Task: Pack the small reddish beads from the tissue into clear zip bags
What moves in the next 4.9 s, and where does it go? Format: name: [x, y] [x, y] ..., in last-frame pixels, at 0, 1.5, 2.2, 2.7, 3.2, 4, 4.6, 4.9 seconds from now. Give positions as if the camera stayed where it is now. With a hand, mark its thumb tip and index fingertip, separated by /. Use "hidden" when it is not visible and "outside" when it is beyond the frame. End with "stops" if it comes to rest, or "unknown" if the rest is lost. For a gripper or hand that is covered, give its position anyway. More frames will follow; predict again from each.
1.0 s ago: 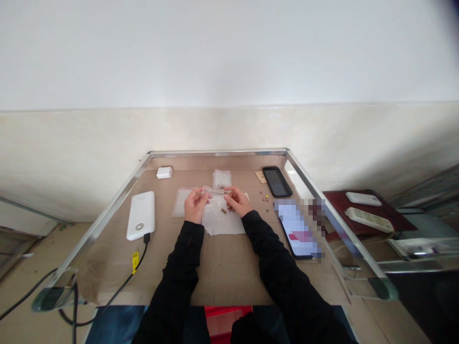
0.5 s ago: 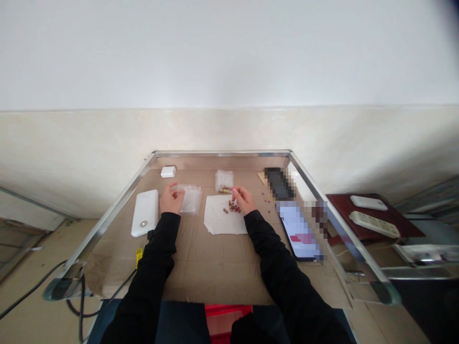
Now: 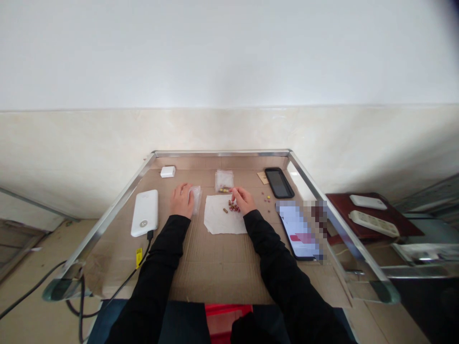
left hand: [192, 192]/[192, 185] [219, 190]/[213, 174] [236, 197]/[230, 202] [232, 195]/[228, 200] [228, 195]/[222, 185] [231, 200]/[228, 190] [220, 187]/[216, 184] [222, 188]/[217, 187]
right hand: [233, 189]/[229, 193] [236, 190]/[243, 193] [235, 188]/[230, 183] [243, 182]/[238, 180] [247, 181]/[241, 185] [244, 183]/[239, 188] [243, 184]/[240, 185] [240, 186]/[238, 190]

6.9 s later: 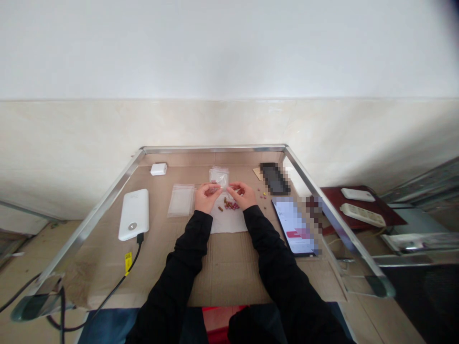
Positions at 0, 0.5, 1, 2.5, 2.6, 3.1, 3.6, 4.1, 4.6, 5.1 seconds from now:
clear zip bag: [220, 183] [222, 185] [220, 186] [220, 187] [220, 187] [221, 191] [221, 193] [222, 186] [222, 182] [220, 181]
left hand: [222, 189]/[220, 187] [227, 192]/[224, 190] [228, 192]/[225, 194] [226, 191]/[227, 193] [225, 191]/[226, 193] [225, 194]/[226, 193] [224, 193]/[224, 196] [220, 188]/[219, 189] [215, 186]/[209, 180] [215, 186]/[209, 179]
right hand: [228, 189]/[230, 186] [229, 187]/[228, 188] [228, 188]/[223, 195] [227, 190]/[225, 191] [227, 191]/[225, 190] [226, 192]/[225, 193] [227, 192]/[225, 195] [237, 185]/[236, 189] [236, 184]/[238, 182] [231, 185]/[232, 189]

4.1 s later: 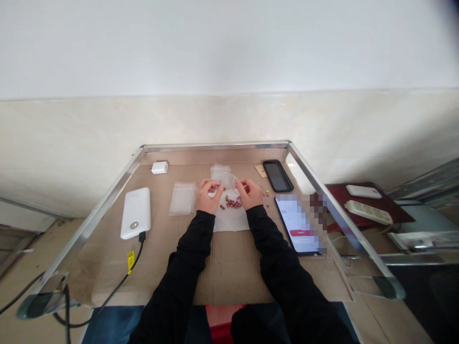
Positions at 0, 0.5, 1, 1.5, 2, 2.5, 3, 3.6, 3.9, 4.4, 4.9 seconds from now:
clear zip bag: [224, 183] [224, 180] [222, 179] [226, 186] [228, 180] [225, 184] [222, 180] [207, 176] [190, 177] [182, 192] [181, 195]
left hand: [221, 186]/[220, 187] [216, 184]/[210, 178] [216, 184]/[210, 177] [212, 180]/[214, 174] [211, 179]/[216, 176] [217, 183]/[215, 181] [211, 181]/[207, 179] [201, 180]/[192, 177] [188, 186]/[177, 180] [180, 199]/[169, 192] [181, 202]/[169, 199]
right hand: [239, 183]/[238, 187] [238, 181]/[240, 180] [233, 183]/[234, 187] [241, 176]/[230, 179] [243, 175]/[238, 186] [236, 178]/[238, 194] [243, 175]/[243, 189] [223, 195]/[230, 201] [222, 197]/[228, 201] stops

